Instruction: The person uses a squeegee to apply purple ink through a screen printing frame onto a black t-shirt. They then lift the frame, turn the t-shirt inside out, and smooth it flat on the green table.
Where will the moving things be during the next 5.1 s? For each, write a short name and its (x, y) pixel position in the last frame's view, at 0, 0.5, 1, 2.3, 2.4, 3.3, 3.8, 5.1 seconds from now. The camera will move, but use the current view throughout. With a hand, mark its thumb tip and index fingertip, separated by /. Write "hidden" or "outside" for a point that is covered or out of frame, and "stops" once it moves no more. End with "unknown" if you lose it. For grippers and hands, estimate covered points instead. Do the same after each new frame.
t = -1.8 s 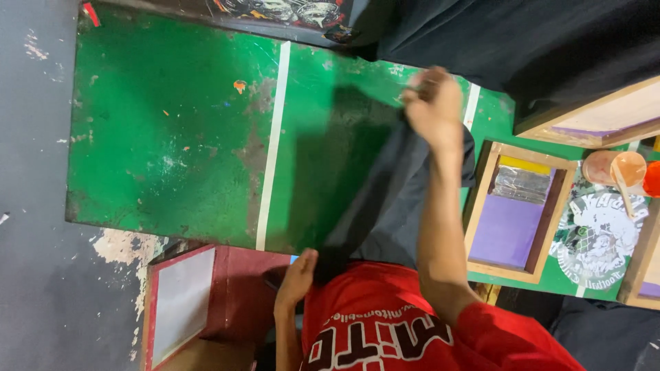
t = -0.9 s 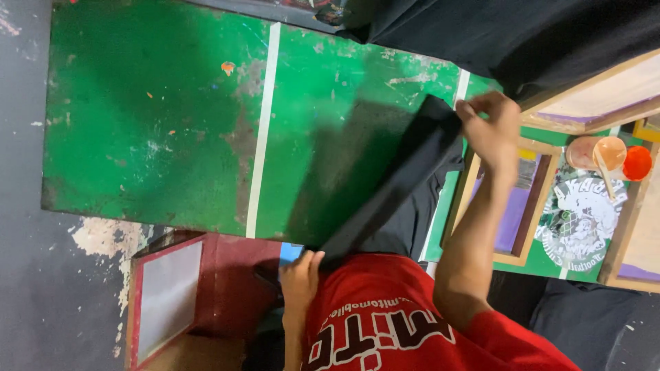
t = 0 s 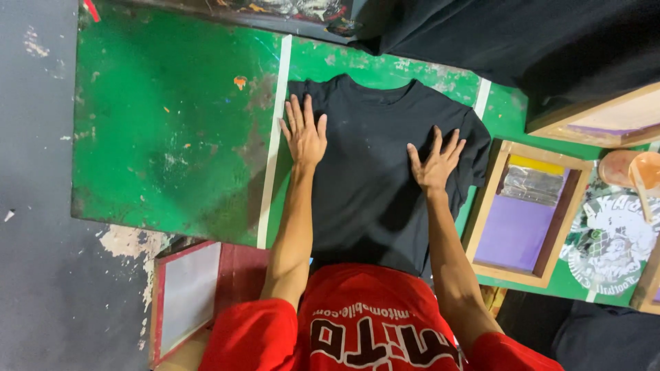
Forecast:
black t-shirt: (369, 175) (372, 181) (371, 181) (375, 172) (375, 172) (395, 171) (407, 186) (413, 188)
left hand: (323, 116)/(307, 97) (311, 155)/(294, 141) (330, 140)/(294, 114) (345, 113)/(337, 89) (347, 111)/(339, 88) (356, 103)/(347, 78) (406, 110)/(407, 103) (457, 112)/(453, 102)
right hand: (408, 147)/(437, 127) (315, 101)/(320, 91) (310, 96)/(313, 90) (414, 126)/(442, 109) (416, 124)/(441, 107) (302, 256)/(303, 230) (419, 264)/(426, 264) (465, 295)/(463, 292)

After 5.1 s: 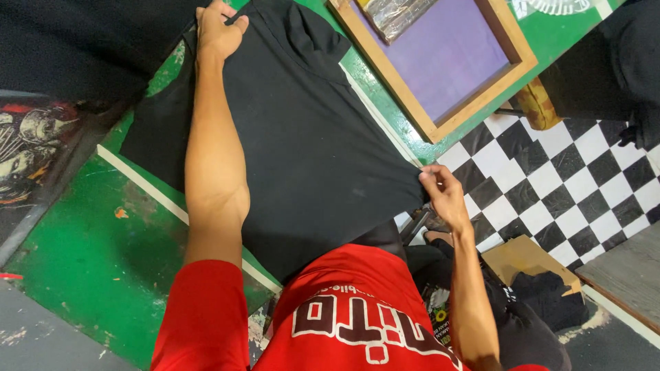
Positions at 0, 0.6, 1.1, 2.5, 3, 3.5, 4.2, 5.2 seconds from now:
black t-shirt: (284, 139) (281, 143) (281, 140) (282, 150) (269, 142) (260, 149) (240, 157) (239, 155)
left hand: (245, 18)/(231, 13) (236, 10)/(232, 14) outside/(211, 7) (228, 42)/(205, 19) (285, 248)/(273, 251) (268, 258)/(264, 257) (206, 190)/(183, 186) (209, 149)/(184, 138)
right hand: (423, 176)/(423, 172) (390, 182)/(399, 179) (390, 183)/(400, 177) (408, 184)/(414, 184) (389, 164)/(398, 162) (380, 177)/(386, 168) (292, 128)/(298, 101) (259, 120)/(256, 82)

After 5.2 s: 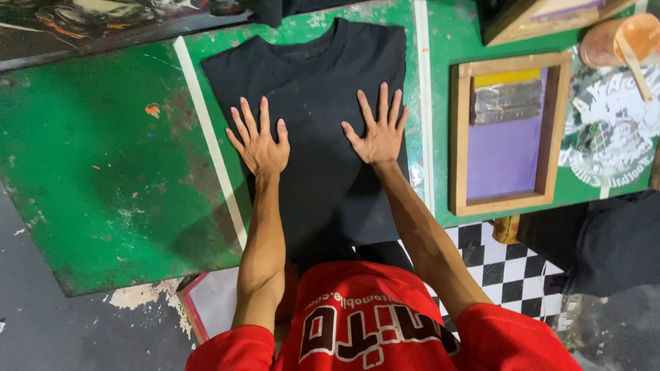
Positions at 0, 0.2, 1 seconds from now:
left hand: (282, 122)/(264, 99) (279, 122)/(262, 100) (442, 167)/(436, 149)
right hand: (344, 124)/(361, 92) (345, 122)/(362, 90) (534, 162)/(551, 152)

